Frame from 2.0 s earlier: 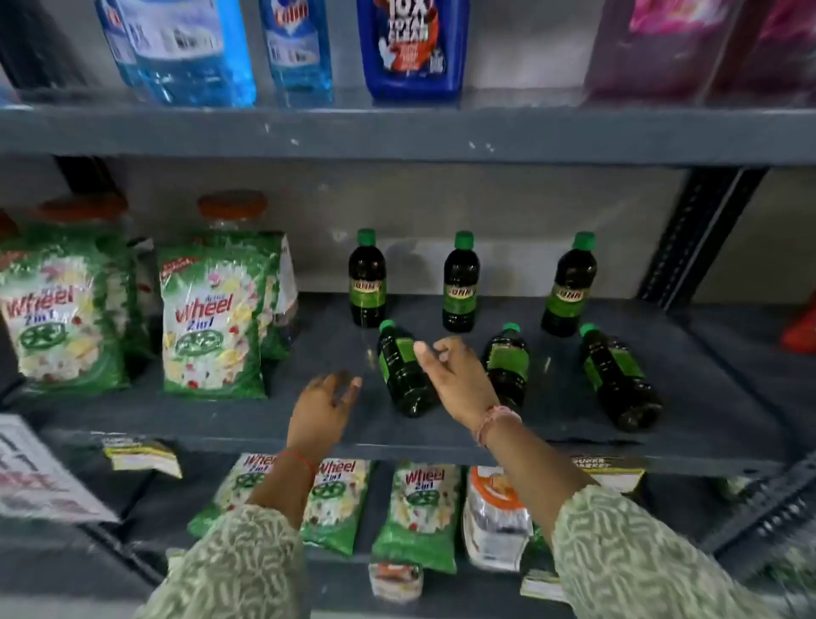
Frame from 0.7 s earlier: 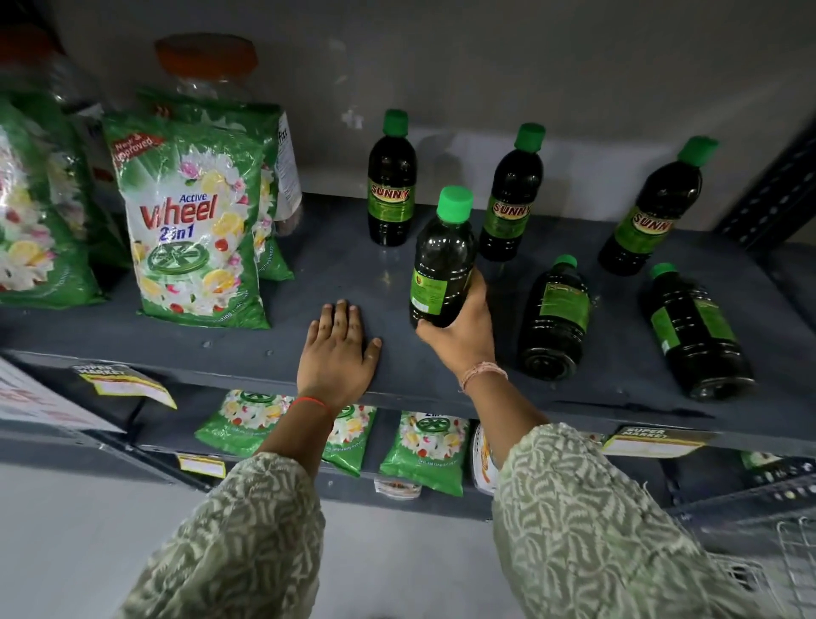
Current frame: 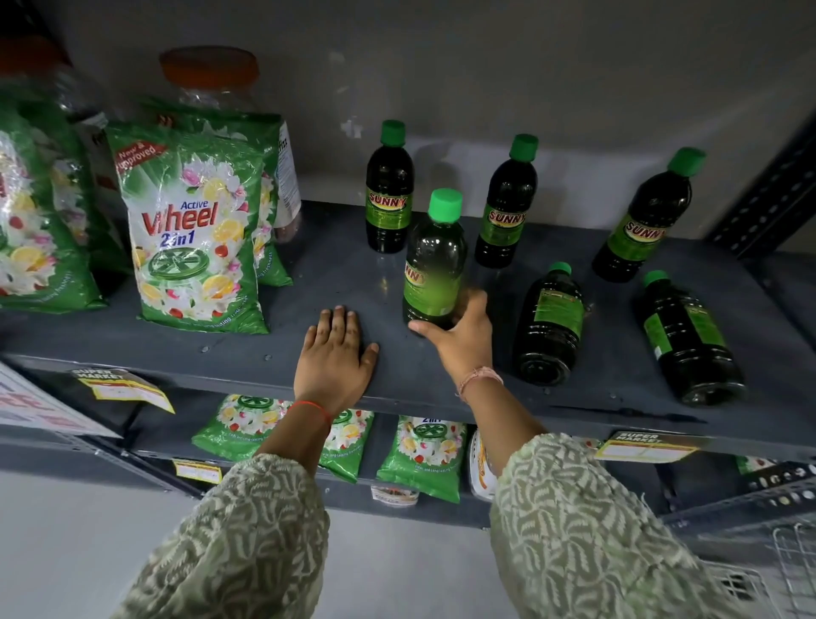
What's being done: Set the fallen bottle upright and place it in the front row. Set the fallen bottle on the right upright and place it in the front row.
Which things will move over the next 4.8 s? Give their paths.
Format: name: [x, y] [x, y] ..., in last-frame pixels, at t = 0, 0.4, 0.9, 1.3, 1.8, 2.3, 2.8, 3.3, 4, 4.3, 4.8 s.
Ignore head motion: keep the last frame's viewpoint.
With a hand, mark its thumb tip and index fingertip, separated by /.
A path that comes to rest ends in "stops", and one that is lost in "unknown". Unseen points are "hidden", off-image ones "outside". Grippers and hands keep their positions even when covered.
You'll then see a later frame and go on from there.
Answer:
dark Sunny bottle with green cap: [435, 264] [435, 265] [436, 266] [436, 292] [435, 322] stops
dark Sunny bottle with green cap: [549, 327] [549, 327] [549, 327] [549, 327] [549, 327] [536, 310] [538, 282] [532, 276] [519, 275] stops
left hand: [371, 339]/[347, 306] [371, 339]/[348, 306] [371, 340]/[349, 306] [371, 341]/[348, 308] [370, 341]/[349, 308] [374, 341]/[363, 309] stops
right hand: [409, 323]/[449, 295] [401, 329]/[448, 294] [409, 333]/[461, 286] [409, 353]/[445, 325] [408, 398]/[473, 345] [513, 299]/[542, 316] [490, 322]/[557, 301] [485, 325]/[550, 290] [506, 339]/[523, 299] [490, 333]/[523, 304] [490, 335]/[525, 307]

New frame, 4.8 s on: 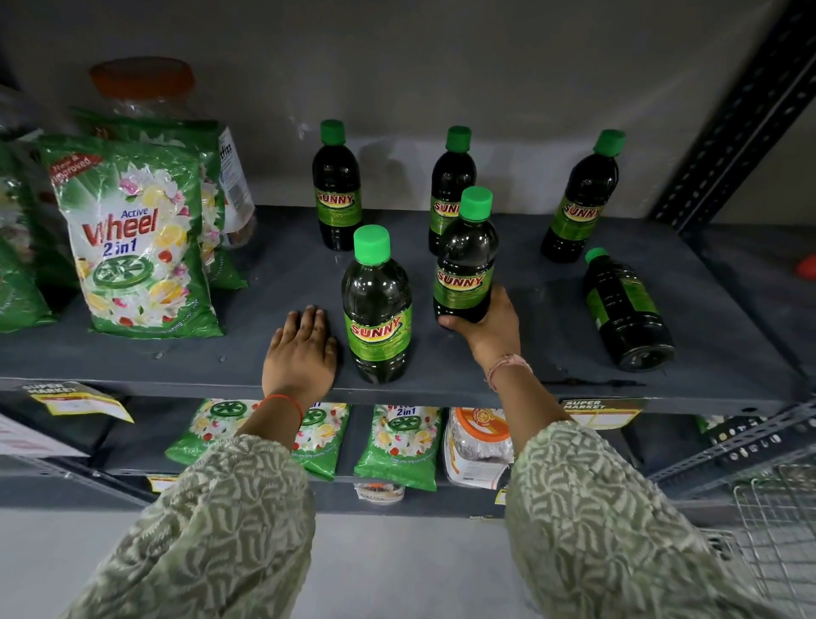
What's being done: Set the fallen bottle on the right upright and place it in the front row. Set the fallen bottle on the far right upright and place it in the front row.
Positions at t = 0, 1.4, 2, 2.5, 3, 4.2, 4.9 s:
dark Sunny bottle with green cap: [465, 259] [467, 309] stops
dark Sunny bottle with green cap: [626, 311] [620, 302] [584, 261] [572, 258] [566, 255] [564, 272] [571, 312]
left hand: [330, 333]/[318, 304] [339, 348]/[333, 318] stops
right hand: [440, 320]/[474, 291] [581, 317]/[647, 301] [530, 293]/[606, 279] [524, 304]/[581, 286] [521, 306]/[576, 279] [526, 327]/[565, 306] [528, 369]/[569, 346]

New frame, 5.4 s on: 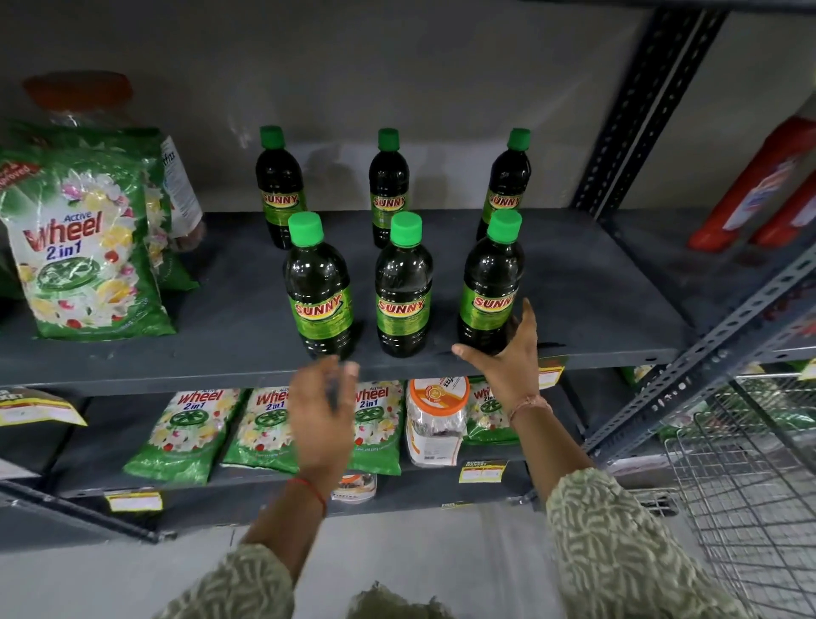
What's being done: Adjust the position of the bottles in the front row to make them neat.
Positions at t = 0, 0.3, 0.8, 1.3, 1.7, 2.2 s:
dark Sunny bottle with green cap: [318, 290] [318, 290] [318, 290] [318, 290] [296, 290] [261, 289]
dark Sunny bottle with green cap: [403, 287] [400, 287] [435, 283] [440, 283] [429, 280] [419, 282]
dark Sunny bottle with green cap: [491, 285] [490, 285] [568, 284] stops
left hand: [355, 360]/[339, 358] [431, 347]/[383, 311] [456, 339]/[423, 319] [376, 358]/[293, 349] [334, 339]/[287, 320] [305, 339]/[259, 320]
right hand: [453, 346]/[520, 298] [465, 344]/[503, 310] [535, 342]/[573, 316] [440, 368]/[482, 314] [405, 347]/[440, 313] [396, 347]/[431, 315]

